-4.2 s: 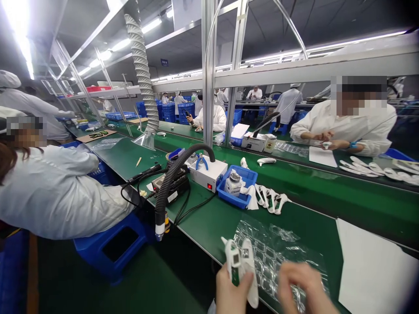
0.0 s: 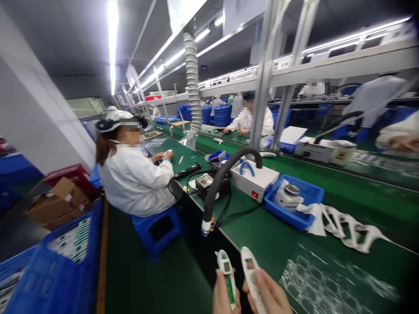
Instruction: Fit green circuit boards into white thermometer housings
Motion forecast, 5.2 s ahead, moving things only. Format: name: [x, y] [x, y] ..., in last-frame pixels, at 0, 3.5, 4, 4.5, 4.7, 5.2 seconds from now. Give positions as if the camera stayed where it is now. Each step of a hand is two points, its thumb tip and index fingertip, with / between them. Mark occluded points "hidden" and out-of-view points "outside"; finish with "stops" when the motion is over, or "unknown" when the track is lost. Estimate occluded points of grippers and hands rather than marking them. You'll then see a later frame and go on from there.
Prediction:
white thermometer housing with green circuit board: [227, 277] hidden outside outside outside outside
white oval thermometer front cover: [252, 277] hidden outside outside outside outside
right hand: [252, 268]/[245, 272] outside outside outside outside unknown

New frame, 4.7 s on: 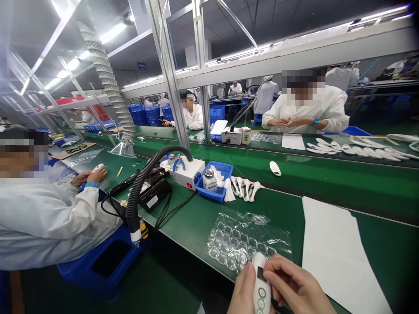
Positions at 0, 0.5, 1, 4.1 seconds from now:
white thermometer housing with green circuit board: [260, 284] [283, 252] [302, 224] [225, 172]
white oval thermometer front cover: [262, 286] [284, 252] [302, 224] hidden

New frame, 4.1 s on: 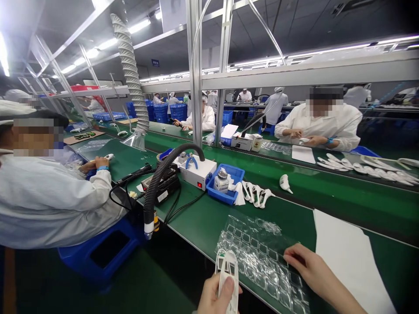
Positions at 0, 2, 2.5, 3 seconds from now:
white thermometer housing with green circuit board: hidden [223, 269] [209, 268] [164, 277]
white oval thermometer front cover: hidden [231, 286] [212, 288] [164, 283]

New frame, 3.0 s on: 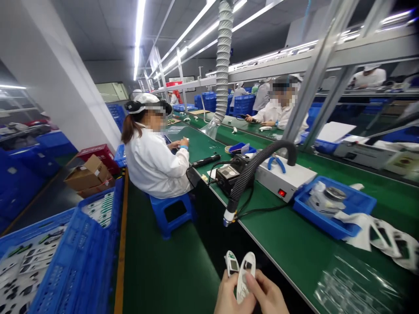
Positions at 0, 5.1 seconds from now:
white thermometer housing with green circuit board: [232, 265] outside
left hand: [258, 288]/[253, 280] outside
right hand: [245, 272]/[243, 280] outside

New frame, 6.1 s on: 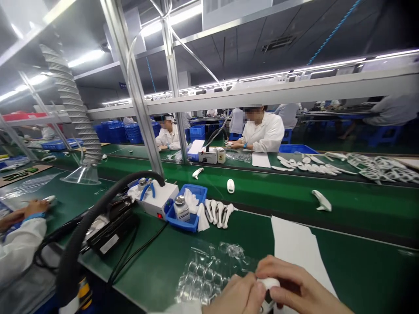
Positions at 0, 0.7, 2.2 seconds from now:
white thermometer housing with green circuit board: [267, 290] [303, 191] [235, 194]
white oval thermometer front cover: [267, 291] [303, 191] [235, 194]
white thermometer housing with green circuit board: [321, 201] [321, 201] outside
white oval thermometer front cover: [230, 186] [226, 185] outside
left hand: [263, 284]/[267, 291] [226, 189]/[226, 185] outside/[200, 313]
right hand: [267, 285]/[256, 284] [299, 196]/[307, 198] [214, 310]/outside

